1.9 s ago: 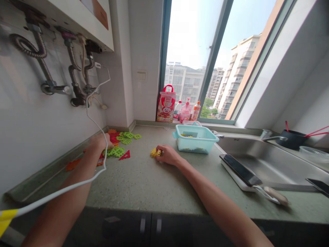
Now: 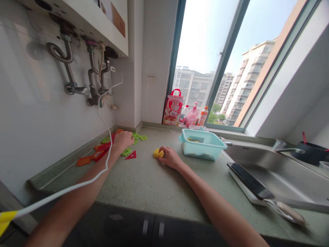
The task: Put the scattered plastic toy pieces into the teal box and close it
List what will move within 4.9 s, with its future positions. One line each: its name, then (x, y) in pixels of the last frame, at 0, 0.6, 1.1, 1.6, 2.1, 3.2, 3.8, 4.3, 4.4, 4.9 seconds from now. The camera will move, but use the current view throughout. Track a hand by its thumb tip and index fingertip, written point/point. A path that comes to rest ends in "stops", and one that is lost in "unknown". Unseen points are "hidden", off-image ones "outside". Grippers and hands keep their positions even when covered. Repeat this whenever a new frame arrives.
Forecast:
stack of yellow toy pieces: (158, 154) (170, 140) (202, 138) (195, 140) stops
stack of green toy pieces: hidden hidden hidden hidden hidden (158, 156) (162, 157) (158, 159) (162, 149) (164, 152)
left hand: (133, 137)/(130, 139) (141, 138)/(139, 141) (133, 140)/(134, 141) (137, 151)/(136, 149) (119, 161)/(122, 150) (134, 149)/(136, 150) (150, 158)/(152, 152) (148, 154)/(152, 148) (148, 153)/(152, 148) (147, 155)/(152, 156)
right hand: (159, 158)/(159, 153) (173, 145)/(171, 140) (202, 136)/(206, 133) (163, 159)/(159, 158) (163, 160)/(158, 159) (163, 158)/(157, 154) (161, 162)/(160, 158) (159, 162)/(156, 158) (162, 152)/(160, 148) (164, 154)/(164, 152)

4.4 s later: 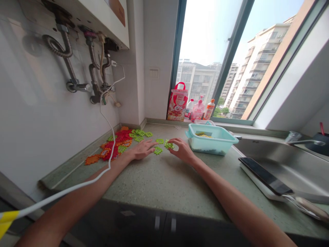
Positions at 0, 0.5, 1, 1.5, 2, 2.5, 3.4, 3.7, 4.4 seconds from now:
stack of green toy pieces: (169, 145) (171, 148) (166, 153) (166, 155) (165, 154) (174, 149) (179, 146) (176, 145) (174, 149)
left hand: (155, 150)/(159, 145) (154, 151)/(159, 152) (150, 143)/(154, 139) (154, 149)/(158, 147) (150, 135)/(145, 130) (165, 151)/(163, 143) (165, 155)/(165, 144) (167, 156)/(170, 149) (166, 154)/(169, 148)
right hand: (169, 149)/(167, 144) (171, 150)/(171, 148) (162, 157)/(164, 154) (166, 160)/(165, 156) (161, 159)/(163, 142) (170, 152)/(172, 146) (174, 146)/(175, 148) (172, 147)/(171, 142) (170, 149)/(170, 146)

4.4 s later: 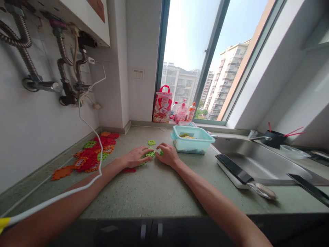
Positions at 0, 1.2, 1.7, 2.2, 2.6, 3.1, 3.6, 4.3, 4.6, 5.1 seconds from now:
stack of green toy pieces: (160, 152) (194, 136) stops
green toy piece: hidden (152, 153) (152, 153) (155, 155) (160, 155) (199, 129) hidden hidden hidden hidden
left hand: (151, 158)/(154, 152) (150, 158)/(157, 153) (141, 145)/(144, 143) (140, 144)/(142, 144) (139, 143)/(142, 142) (141, 143)/(144, 144) (141, 144)/(144, 144) (136, 138)/(141, 139) (126, 133)/(133, 134) (125, 132)/(133, 134)
right hand: (156, 153)/(156, 150) (167, 141)/(166, 132) (146, 164)/(149, 142) (153, 158)/(152, 153) (157, 155)/(156, 155) (195, 127)/(197, 128) (170, 142)/(168, 136) (142, 157)/(138, 150) (131, 165)/(129, 156) (138, 159)/(136, 159)

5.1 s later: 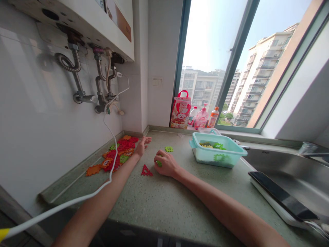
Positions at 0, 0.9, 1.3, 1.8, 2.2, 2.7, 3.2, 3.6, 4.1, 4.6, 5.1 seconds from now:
green square toy piece: (169, 149) (169, 149) (167, 149) (175, 172) (230, 140) hidden hidden hidden hidden hidden hidden
green patterned toy piece: (113, 146) (113, 146) hidden hidden hidden hidden (156, 147) (171, 161) (208, 144) hidden hidden
orange square piece with white center: hidden hidden hidden hidden hidden hidden (164, 145) (171, 157) (158, 156) (168, 153) (168, 153)
left hand: (144, 136)/(151, 139) (144, 136)/(152, 140) (146, 138)/(153, 142) (123, 141)/(124, 140) unknown
right hand: (156, 164)/(154, 164) (194, 132)/(195, 133) (164, 151)/(166, 144) (175, 175)/(169, 167) (220, 143)/(223, 136) (205, 146)/(204, 149) (181, 161)/(178, 150) (177, 163)/(173, 162) (214, 145)/(208, 140) (200, 151)/(193, 147) (190, 157)/(184, 155)

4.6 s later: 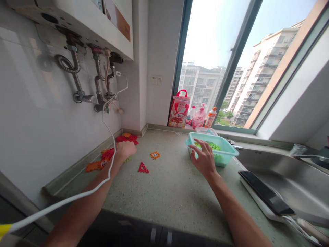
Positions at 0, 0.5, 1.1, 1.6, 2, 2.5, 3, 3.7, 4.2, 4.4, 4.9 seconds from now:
green perforated square toy piece: hidden hidden (169, 169) (217, 138) hidden hidden hidden hidden hidden hidden hidden
green square toy tile: hidden hidden hidden hidden hidden hidden hidden (171, 166) (171, 159) (171, 161) (183, 146)
solid orange square toy piece: hidden hidden hidden hidden hidden (155, 153) (157, 160) (162, 175) stops
red square toy tile: hidden hidden hidden (142, 143) (161, 147) stops
pile of red and orange toy pieces: (107, 157) (107, 157) (107, 157) (107, 157) (107, 157) (107, 157) (107, 157) (107, 157) (107, 157) (107, 157) (115, 156)
right hand: (194, 151)/(188, 147) (185, 156)/(179, 154) (170, 172)/(165, 165) (208, 143)/(212, 139) (206, 145)/(203, 148) (172, 167)/(168, 165) (171, 169)/(168, 158) (172, 171)/(169, 164) (181, 157)/(176, 151) (171, 166)/(169, 160) (185, 154)/(180, 147)

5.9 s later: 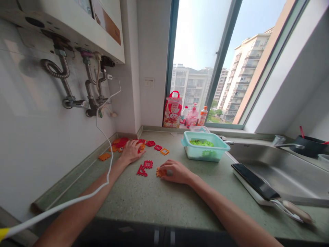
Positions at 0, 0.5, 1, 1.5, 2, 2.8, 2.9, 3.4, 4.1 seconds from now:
solid orange square toy piece: (161, 172) (169, 150) (168, 152) (160, 154) (160, 158) (204, 144) (210, 142) stops
left hand: (145, 151)/(143, 144) (152, 157)/(149, 150) (153, 165)/(155, 157) (152, 166)/(155, 148) (152, 164)/(155, 148) (151, 164)/(155, 148) (151, 164)/(155, 148) (149, 155)/(152, 149) (131, 156)/(121, 154)
right hand: (162, 179)/(158, 172) (170, 154)/(166, 148) (166, 155)/(166, 152) (159, 158)/(157, 151) (162, 161)/(157, 157) (191, 137)/(192, 136) (178, 142)/(178, 140) (159, 157)/(158, 153) (158, 159)/(159, 158)

